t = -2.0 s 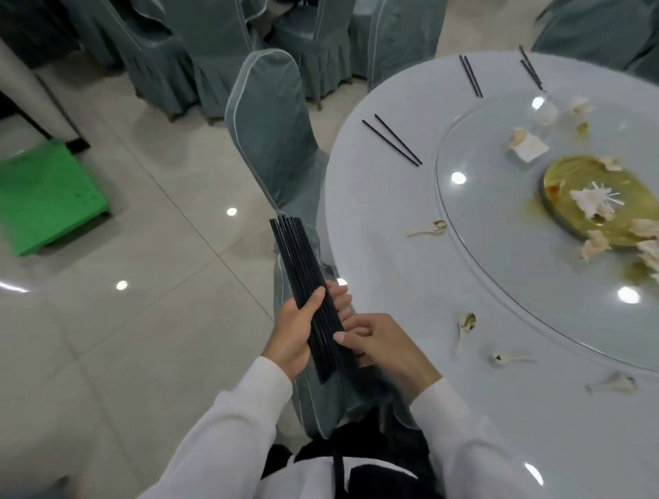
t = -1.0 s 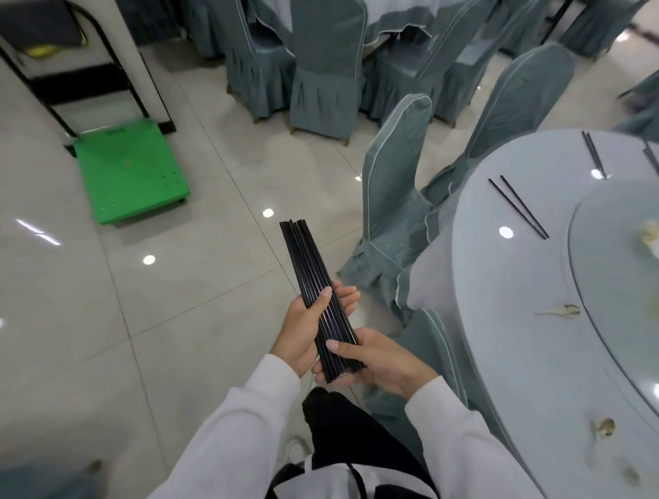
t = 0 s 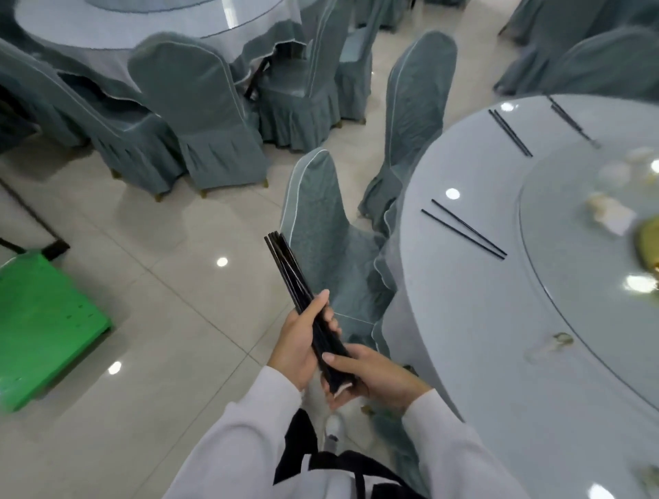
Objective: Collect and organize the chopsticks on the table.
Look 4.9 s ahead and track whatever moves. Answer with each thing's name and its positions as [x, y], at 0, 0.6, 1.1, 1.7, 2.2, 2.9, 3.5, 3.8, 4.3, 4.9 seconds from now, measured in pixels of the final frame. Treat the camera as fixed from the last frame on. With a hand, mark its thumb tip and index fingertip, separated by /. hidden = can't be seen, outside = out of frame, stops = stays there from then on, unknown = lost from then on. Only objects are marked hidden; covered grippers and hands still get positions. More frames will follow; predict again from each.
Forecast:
bundle of black chopsticks: [309, 312] [344, 214] [366, 191] [343, 188] [336, 196] [344, 203] [358, 202] [347, 186] [264, 149] [150, 137]
pair of black chopsticks: [466, 230] [466, 230] [466, 230] [466, 228] [448, 220] [442, 204] [386, 193] [369, 188] [281, 150] hidden
left hand: [330, 294]/[325, 309] [362, 199]/[346, 215] [386, 183]/[371, 192] [357, 183]/[349, 188] [348, 190]/[341, 193] [357, 193]/[352, 196] [373, 188]/[386, 196] [367, 170]/[379, 180] [276, 136]/[284, 140] [156, 118]/[154, 131]
right hand: [319, 355]/[317, 365] [435, 252]/[426, 257] [455, 239]/[453, 239] [457, 219]/[460, 215] [457, 218]/[458, 222] [462, 211]/[448, 205] [390, 197]/[379, 191] [372, 189]/[359, 185] [301, 146]/[295, 144] [200, 137]/[188, 145]

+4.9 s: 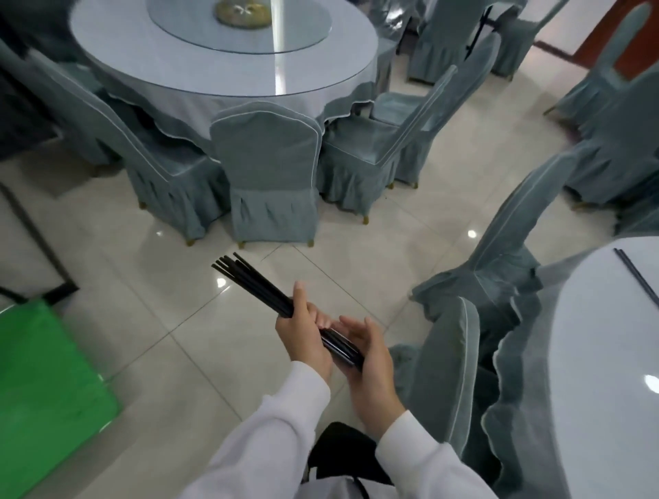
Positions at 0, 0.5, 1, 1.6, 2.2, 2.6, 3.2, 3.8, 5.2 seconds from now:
bundle of black chopsticks: [291, 311] [309, 223] [409, 165] [498, 169] [556, 172] [595, 184] [605, 187] [603, 189] [587, 175]
pair of black chopsticks: [637, 277] [637, 277] [637, 277] [637, 277] [637, 277] [637, 277] [643, 284] [640, 284] [610, 192]
left hand: [303, 283]/[305, 311] [335, 210]/[331, 227] [423, 165]/[418, 170] [515, 180]/[498, 174] [571, 182]/[561, 177] [607, 194]/[600, 188] [615, 197]/[610, 192] [612, 198]/[609, 193] [603, 180]/[598, 185]
right hand: [362, 320]/[338, 323] [357, 239]/[342, 236] [457, 187]/[449, 184] [521, 206]/[515, 201] [576, 223]/[571, 217] [634, 249]/[629, 247] [644, 274]/[642, 273] [638, 275]/[635, 278] [614, 184]/[607, 186]

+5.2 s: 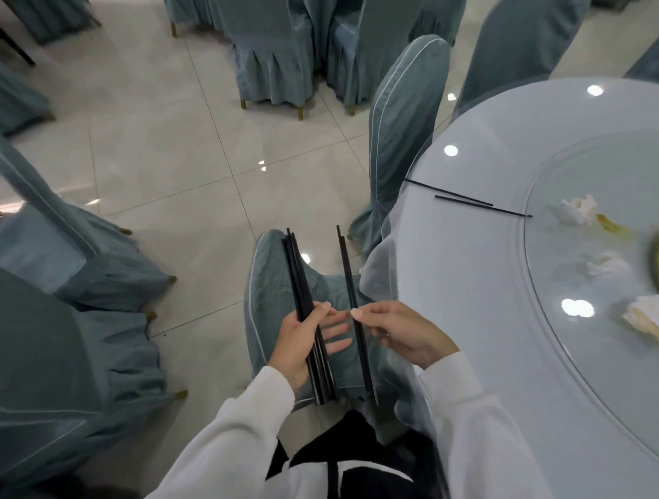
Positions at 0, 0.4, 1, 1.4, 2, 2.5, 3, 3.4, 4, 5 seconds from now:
bundle of black chopsticks: [309, 317] [217, 315] [114, 282] [124, 204] [191, 115] [272, 75] [330, 65] [394, 72] [437, 84] [438, 71]
pair of black chopsticks: [356, 312] [251, 320] [139, 285] [144, 206] hidden hidden hidden hidden hidden hidden
pair of black chopsticks: [465, 200] [465, 200] [465, 200] [465, 200] [465, 200] [465, 200] [465, 200] [465, 200] [462, 201] [471, 160]
left hand: [331, 305]/[334, 312] [235, 298]/[251, 303] [130, 266]/[149, 273] [137, 189]/[154, 195] [208, 103]/[201, 117] [292, 71]/[280, 80] [347, 71]/[328, 68] [410, 82]/[392, 76] [450, 97]/[436, 89] [459, 79]/[442, 78]
right hand: [350, 310]/[346, 318] [242, 315]/[240, 323] [129, 278]/[127, 279] [139, 195]/[137, 195] [235, 113]/[227, 110] [307, 97]/[303, 94] [359, 121]/[357, 115] [428, 161]/[428, 160] [458, 193]/[458, 206] [467, 163]/[462, 162]

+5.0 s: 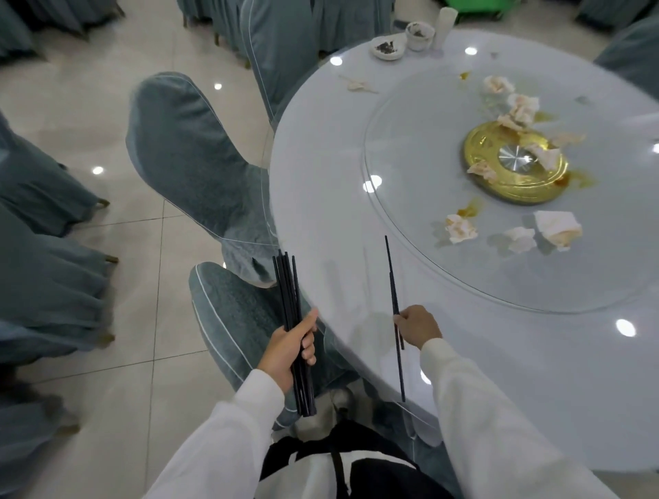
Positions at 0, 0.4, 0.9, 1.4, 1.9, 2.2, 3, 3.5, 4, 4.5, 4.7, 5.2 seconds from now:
bundle of black chopsticks: [295, 334] [319, 325] [342, 336] [282, 325] [129, 293] [50, 288] outside [27, 60] [53, 2] outside outside outside
pair of black chopsticks: [395, 314] [367, 285] [375, 290] [335, 264] [164, 266] [62, 271] hidden hidden hidden hidden hidden hidden
left hand: [321, 312]/[310, 333] [345, 313]/[341, 332] [365, 314]/[366, 335] [307, 304]/[306, 321] [148, 274]/[158, 283] [57, 266]/[90, 273] [0, 108]/outside [45, 45]/[40, 55] outside outside outside outside
right hand: [399, 320]/[403, 330] [364, 286]/[359, 296] [371, 297]/[366, 305] [328, 286]/[327, 288] [172, 300]/[176, 299] [81, 303]/[87, 300] [53, 127]/[31, 135] [76, 75]/[72, 75] [93, 26]/[73, 32] [170, 21]/[152, 18] [196, 10]/[181, 13] outside

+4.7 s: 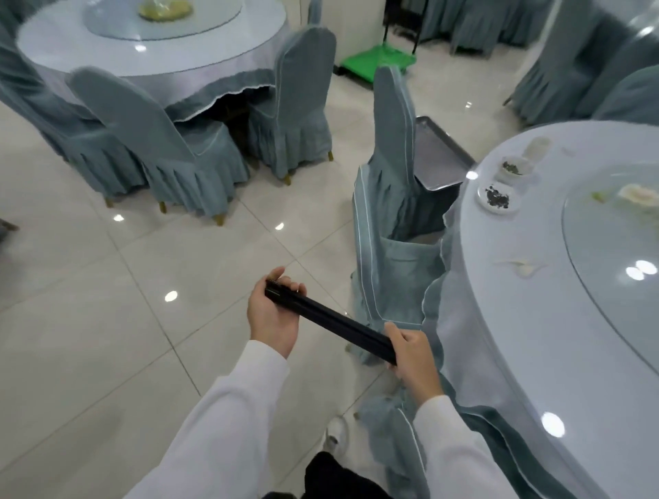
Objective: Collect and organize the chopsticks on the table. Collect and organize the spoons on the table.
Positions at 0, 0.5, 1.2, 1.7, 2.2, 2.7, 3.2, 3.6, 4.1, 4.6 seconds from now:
bundle of black chopsticks: [332, 322] [368, 235] [409, 182] [457, 201] [506, 220] [518, 227] [529, 226] [525, 224] stops
left hand: [274, 279]/[285, 272] [320, 177]/[349, 191] [426, 175]/[419, 178] [472, 206]/[466, 204] [523, 221]/[509, 233] [524, 232]/[513, 233] [516, 228]/[512, 228] [511, 228]/[510, 227] [488, 235]/[495, 226] [488, 233]/[490, 219]
right hand: [387, 326]/[388, 354] [406, 261]/[402, 276] [418, 209]/[401, 211] [484, 221]/[477, 223] [527, 214]/[513, 216] [530, 226]/[520, 225] [525, 232]/[520, 229] [522, 230]/[519, 228] [528, 228]/[522, 230] [545, 257]/[536, 256]

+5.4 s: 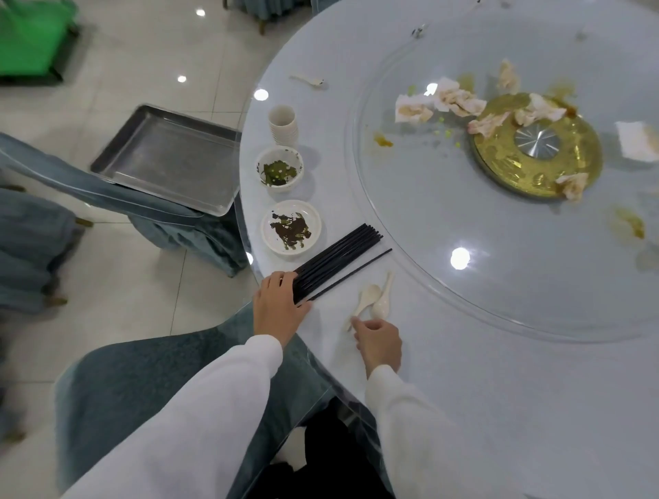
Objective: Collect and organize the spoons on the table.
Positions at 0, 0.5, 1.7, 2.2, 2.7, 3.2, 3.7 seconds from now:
white soup spoon: [364, 303] [355, 298] [360, 302] [324, 307] [297, 322] [251, 339] [111, 399]
white soup spoon: [383, 299] [383, 299] [383, 299] [385, 297] [388, 282] [302, 333] [164, 416]
left hand: [310, 299]/[295, 275] [321, 333]/[327, 315] [354, 314]/[354, 314] [327, 323]/[329, 326] [299, 339]/[303, 343] [231, 371]/[242, 367] [70, 452]/[84, 441]
right hand: [357, 316]/[358, 328] [348, 318]/[344, 323] [358, 317]/[352, 322] [388, 288]/[395, 298] [384, 291]/[385, 293] [310, 350]/[300, 347] [104, 465]/[125, 450]

